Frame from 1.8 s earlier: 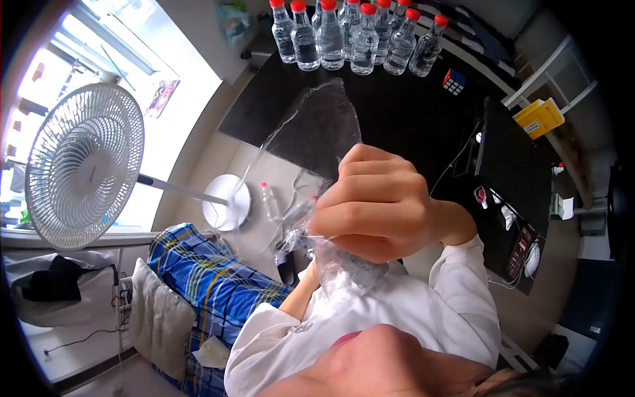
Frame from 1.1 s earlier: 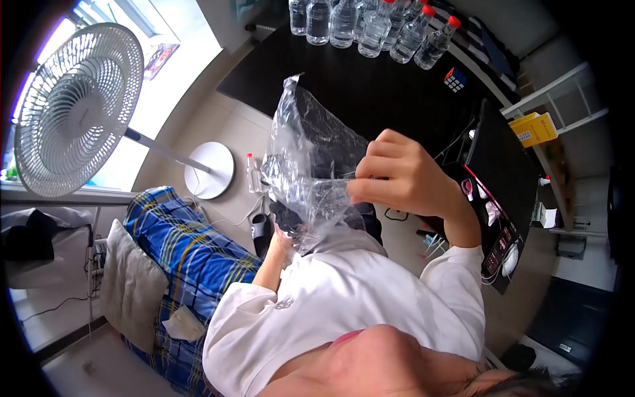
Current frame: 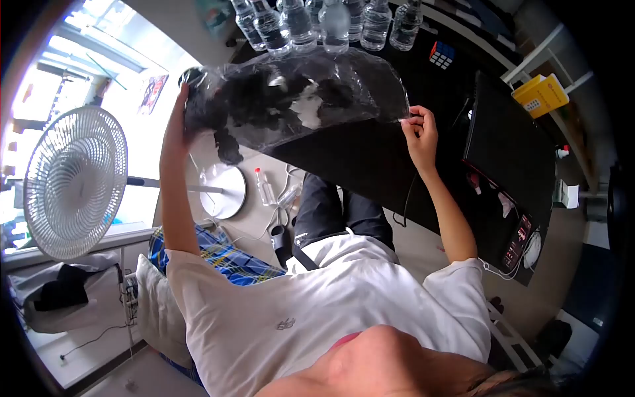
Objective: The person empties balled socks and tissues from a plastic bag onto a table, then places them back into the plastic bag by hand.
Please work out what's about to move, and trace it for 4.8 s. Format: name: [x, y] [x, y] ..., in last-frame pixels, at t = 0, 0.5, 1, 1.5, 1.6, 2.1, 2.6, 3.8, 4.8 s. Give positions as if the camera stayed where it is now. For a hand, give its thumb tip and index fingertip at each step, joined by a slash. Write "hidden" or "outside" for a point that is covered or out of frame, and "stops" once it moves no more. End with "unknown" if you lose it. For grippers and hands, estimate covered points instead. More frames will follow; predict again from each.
clear plastic bag: [298, 99] [316, 76] [229, 33] [204, 91] [239, 110] [303, 193] [306, 188] [302, 191] [307, 195]
large crumpled white tissue: [308, 105] [359, 88] [359, 88] [359, 88] [359, 88] [359, 88] [359, 88] [311, 166] [282, 201]
round white tissue wad: hidden [247, 90] [262, 73] [252, 71] stops
small white tissue wad: hidden [283, 45] [291, 49] [299, 54] stops
balled black sock: hidden hidden hidden hidden hidden hidden hidden [361, 76] [375, 79]
balled black sock: hidden [282, 87] hidden hidden hidden [290, 100] stops
balled black sock: hidden [258, 74] hidden hidden hidden [284, 83] stops
left hand: [183, 87]/[207, 86] outside unknown
right hand: [404, 120]/[410, 109] [411, 118]/[419, 109] [406, 120]/[415, 109] [401, 124]/[408, 113] [398, 127]/[403, 115] [348, 222]/[346, 211] [288, 238]/[273, 212] [338, 196]/[323, 190] [384, 80]/[386, 71]

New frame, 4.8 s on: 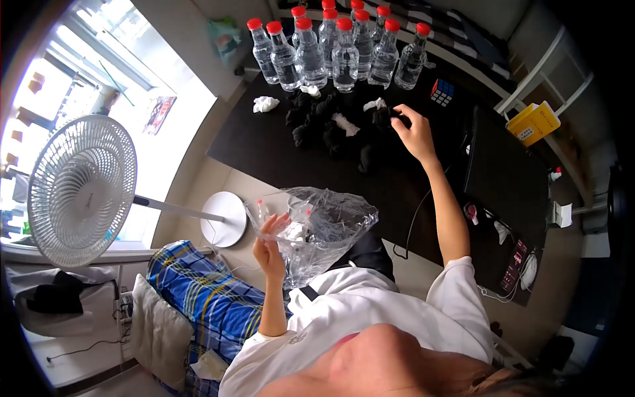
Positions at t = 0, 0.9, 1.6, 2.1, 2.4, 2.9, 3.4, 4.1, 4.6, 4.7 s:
clear plastic bag: [317, 228] [322, 227] [321, 226] [324, 232] [317, 228] [290, 230] [291, 228] [332, 221] [345, 202] [346, 198]
crumpled white tissue: [345, 124] [345, 124] [345, 124] [345, 124] [345, 124] [340, 119] [354, 132] [354, 141] stops
balled black sock: [382, 119] [306, 234] [309, 233] hidden hidden hidden hidden hidden hidden hidden
balled black sock: [369, 157] [369, 157] [366, 150] [324, 234] [304, 232] hidden hidden hidden hidden hidden
left hand: [267, 237]/[274, 215] [267, 241]/[276, 217] [272, 233]/[279, 212] [284, 233]/[294, 213] [271, 236]/[283, 217] [255, 235]/[267, 218] [253, 235]/[265, 217] [301, 219]/[312, 207] [329, 166]/[336, 171] [333, 160]/[338, 167]
right hand: [391, 120]/[393, 112] [342, 163]/[338, 137] [359, 151]/[364, 148] [319, 244]/[315, 233] [335, 170]/[331, 151] [335, 129]/[332, 107] [347, 135]/[346, 122] [350, 146]/[352, 132] stops

